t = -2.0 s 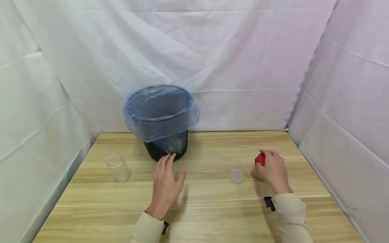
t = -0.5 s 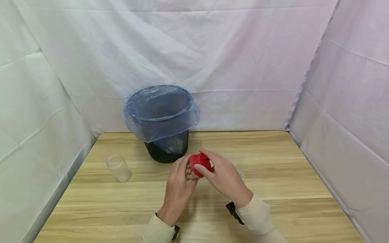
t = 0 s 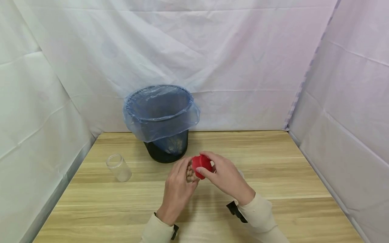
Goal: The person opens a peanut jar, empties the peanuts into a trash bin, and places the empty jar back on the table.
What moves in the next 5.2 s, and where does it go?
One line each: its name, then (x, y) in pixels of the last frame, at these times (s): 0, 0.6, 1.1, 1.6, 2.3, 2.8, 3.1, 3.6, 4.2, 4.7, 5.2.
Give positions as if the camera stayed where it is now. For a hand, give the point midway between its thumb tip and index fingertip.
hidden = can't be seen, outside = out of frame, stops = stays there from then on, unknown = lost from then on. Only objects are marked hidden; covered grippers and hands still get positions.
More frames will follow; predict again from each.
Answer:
clear plastic peanut jar: (193, 173) (191, 175) (191, 174) (189, 172) (191, 173) (192, 173) (192, 172) (193, 172) (185, 164) (174, 159) (169, 157)
red jar lid: (202, 166) (201, 167) (201, 168) (199, 166) (202, 168) (204, 169) (203, 168) (206, 169) (234, 155) (250, 167) (254, 173)
left hand: (195, 169) (195, 172) (193, 170) (192, 169) (195, 171) (195, 170) (197, 171) (195, 171) (185, 164) (174, 159) (170, 158)
right hand: (198, 163) (196, 167) (198, 165) (197, 162) (198, 166) (200, 170) (201, 162) (202, 169) (233, 153) (248, 165) (251, 171)

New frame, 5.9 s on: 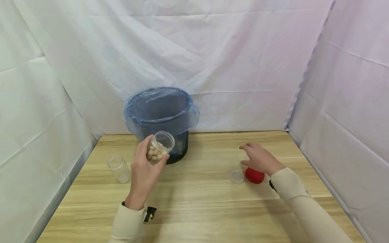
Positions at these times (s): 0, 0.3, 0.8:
clear plastic peanut jar: (159, 147) (146, 136) (133, 114)
left hand: (159, 147) (146, 134) (132, 114)
right hand: (242, 156) (233, 139) (207, 118)

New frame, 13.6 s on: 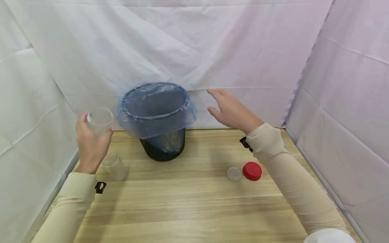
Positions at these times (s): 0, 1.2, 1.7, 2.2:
clear plastic peanut jar: hidden (89, 161) (93, 167) (95, 170)

